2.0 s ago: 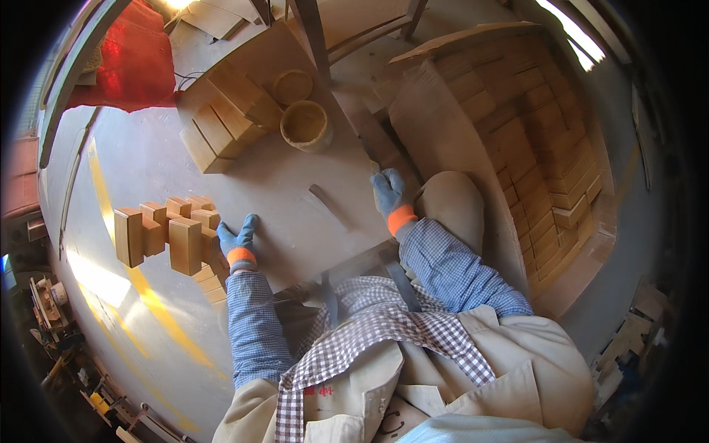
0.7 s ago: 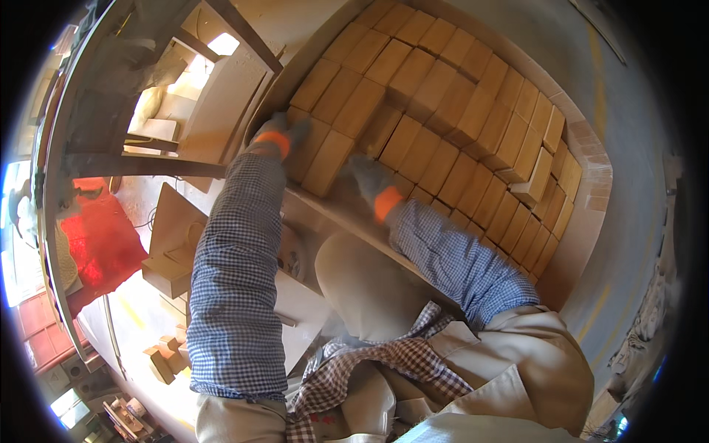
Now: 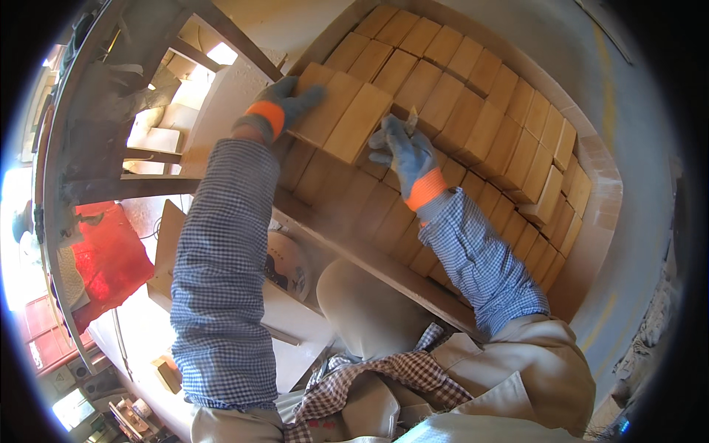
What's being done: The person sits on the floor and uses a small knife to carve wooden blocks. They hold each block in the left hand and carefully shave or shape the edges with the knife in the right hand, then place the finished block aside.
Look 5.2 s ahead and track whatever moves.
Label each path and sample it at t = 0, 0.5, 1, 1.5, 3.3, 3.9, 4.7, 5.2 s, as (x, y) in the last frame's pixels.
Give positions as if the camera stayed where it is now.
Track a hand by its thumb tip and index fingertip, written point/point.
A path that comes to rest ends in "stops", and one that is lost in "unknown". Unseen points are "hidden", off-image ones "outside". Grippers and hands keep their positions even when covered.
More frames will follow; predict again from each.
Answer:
small knife: (412, 120) (418, 134) hidden hidden (257, 352) (257, 352) (282, 238) (295, 383)
single wooden block: (307, 95) (317, 99) (318, 117) (217, 355) (290, 399) (294, 395) (306, 396) (303, 401)
stack of wooden blocks: (345, 115) (357, 122) (361, 145) (248, 355) (257, 392) (254, 370) stops
left hand: (321, 90)/(300, 84) (332, 96)/(317, 88) (315, 140)/(309, 79) (231, 397)/(191, 350) (282, 401)/(287, 394) (312, 395)/(290, 388) (291, 401)/(303, 384) (290, 403)/(302, 394)
right hand: (393, 118)/(377, 133) (403, 130)/(395, 123) (400, 148)/(400, 131) (280, 309)/(264, 289) (298, 398)/(276, 392) (289, 363)/(261, 371) (282, 245)/(285, 226) (306, 388)/(299, 374)

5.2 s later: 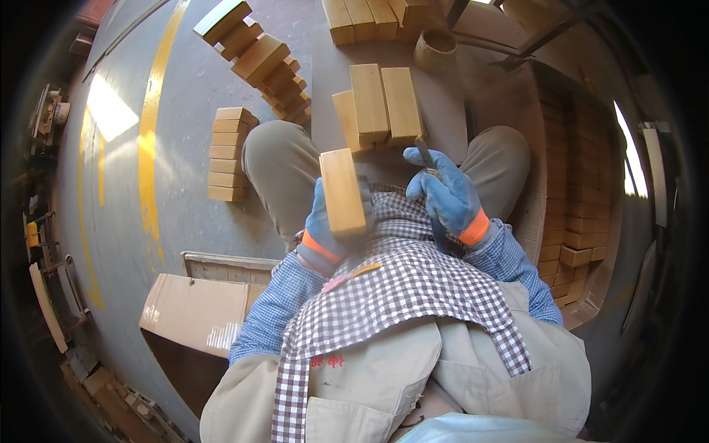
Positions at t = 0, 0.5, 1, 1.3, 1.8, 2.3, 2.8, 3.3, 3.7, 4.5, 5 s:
small knife: (424, 154) (347, 162) (338, 165) (339, 180) (344, 206) (350, 186) (351, 176) (348, 202) (349, 218) hidden hidden
single wooden block: (342, 193) (345, 203) (350, 204) stops
left hand: (325, 179)/(354, 184) (331, 193)/(355, 191) (339, 195)/(355, 190) (326, 189)/(357, 188) (322, 189)/(359, 187) (323, 187)/(358, 186) (325, 188)/(359, 186) (322, 189)/(361, 188) (322, 190)/(363, 191) (334, 188)/(359, 186) (335, 186)/(363, 187)
right hand: (427, 170)/(413, 157) (368, 171)/(357, 154) (362, 173)/(344, 163) (361, 186)/(345, 179) (362, 211)/(350, 202) (366, 186)/(356, 175) (368, 179)/(357, 171) (367, 204)/(353, 200) (372, 219)/(356, 216) (447, 41)/(442, 37) (450, 44)/(447, 40)

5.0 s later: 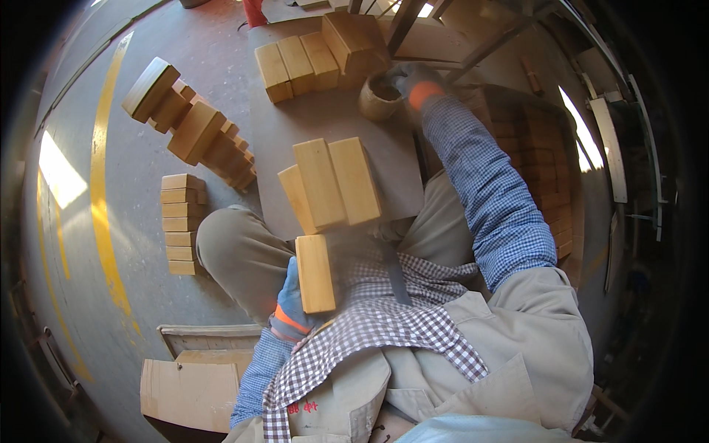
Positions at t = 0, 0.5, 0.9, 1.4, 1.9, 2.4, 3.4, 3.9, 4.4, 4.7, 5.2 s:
small knife: hidden hidden hidden (339, 270) (313, 283) (318, 266) (316, 276) (321, 316) (343, 262) (352, 253) (346, 255)
single wooden block: (316, 274) (316, 273) (313, 272) (311, 265) (312, 264) (315, 264) (319, 271) (316, 270) (300, 276) (315, 267) (311, 268)
left hand: (295, 260)/(323, 257) (295, 263)/(323, 257) (293, 260)/(321, 257) (286, 258)/(314, 250) (281, 257)/(319, 247) (286, 259)/(319, 250) (289, 262)/(326, 251) (284, 262)/(320, 255) (290, 285)/(300, 259) (287, 266)/(304, 248) (286, 269)/(313, 256)
right hand: (394, 80)/(390, 76) (396, 82)/(391, 76) (412, 98)/(410, 93) (358, 267)/(341, 254) (329, 283)/(320, 276) (329, 267)/(319, 261) (336, 274)/(321, 274) (342, 299)/(329, 301) (350, 263)/(338, 267) (354, 247)/(343, 255) (348, 252)/(341, 257)

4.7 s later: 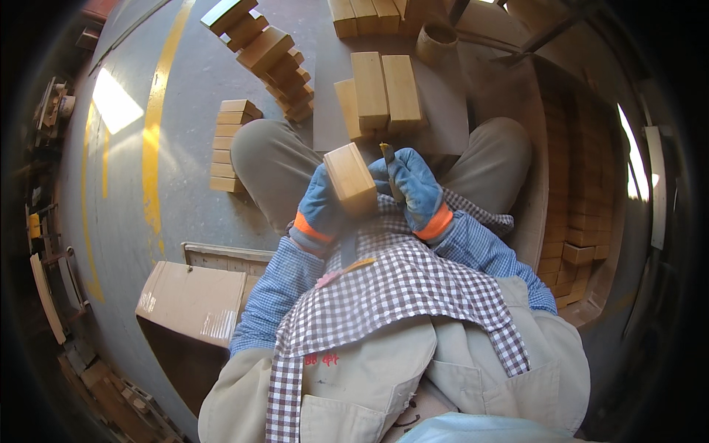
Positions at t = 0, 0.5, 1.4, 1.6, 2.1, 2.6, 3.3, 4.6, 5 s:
small knife: (390, 164) (384, 166) (382, 167) (382, 167) (377, 171) (344, 156) (351, 163) (359, 173) (355, 162)
left hand: (324, 172)/(345, 159) (322, 173)/(352, 167) (318, 171)/(357, 164) (318, 171)/(356, 163) (350, 188)/(354, 164) (358, 194)/(347, 166) (368, 201)/(340, 166) (373, 197)/(325, 166) (361, 197)/(345, 164)
right hand: (393, 157)/(381, 165) (385, 162)/(378, 168) (384, 166)/(381, 173) (383, 167)/(381, 174) (382, 173)/(379, 176) (354, 172)/(351, 154) (368, 175)/(358, 158) (381, 184)/(370, 169) (372, 176)/(366, 158)

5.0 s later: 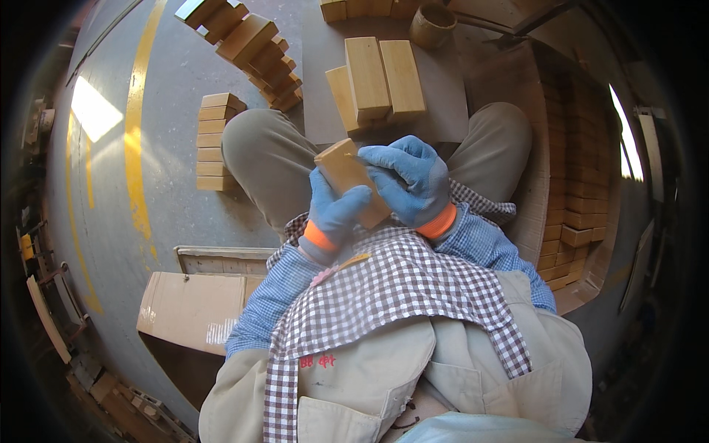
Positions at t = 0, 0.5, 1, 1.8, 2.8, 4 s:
small knife: (357, 157) (340, 149) (337, 165) (341, 163) (373, 147) (399, 142)
single wooden block: (352, 183) (353, 188) (352, 186) (338, 171) (344, 173) (364, 173)
left hand: (364, 192)/(342, 156) (362, 196)/(352, 151) (365, 197)/(350, 153) (373, 191)/(332, 158) (383, 199)/(341, 158) (381, 207)/(357, 150)
right hand: (376, 171)/(370, 152) (359, 171)/(350, 146) (360, 182)/(347, 155) (360, 176)/(352, 158) (339, 159)/(365, 140) (399, 152)/(384, 148)

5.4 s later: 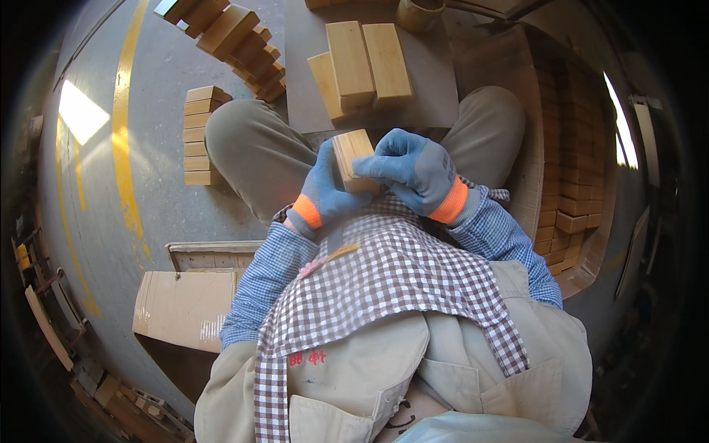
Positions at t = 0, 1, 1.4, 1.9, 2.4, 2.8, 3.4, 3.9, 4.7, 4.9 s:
small knife: (357, 174) (361, 177) (378, 143) (386, 132) (427, 123) (448, 120) (479, 94) (521, 127) (470, 110) (461, 115)
single wooden block: (356, 161) (358, 162) (365, 173) (311, 164) (232, 134) (199, 88) (249, 143) (276, 157) (263, 116) (263, 116)
left hand: (373, 197)/(351, 139) (373, 197)/(353, 141) (378, 207)/(358, 145) (276, 172)/(327, 135) (211, 140)/(235, 115) (200, 86)/(195, 75) (246, 132)/(244, 143) (276, 144)/(280, 153) (352, 91)/(290, 74) (357, 85)/(297, 72)
right hand: (379, 182)/(361, 167) (384, 175)/(364, 170) (398, 148)/(383, 136) (399, 136)/(391, 134) (435, 129)/(427, 128) (455, 126)/(449, 126) (485, 101)/(480, 101) (524, 134)/(520, 135) (475, 118)/(468, 119) (465, 123)/(460, 123)

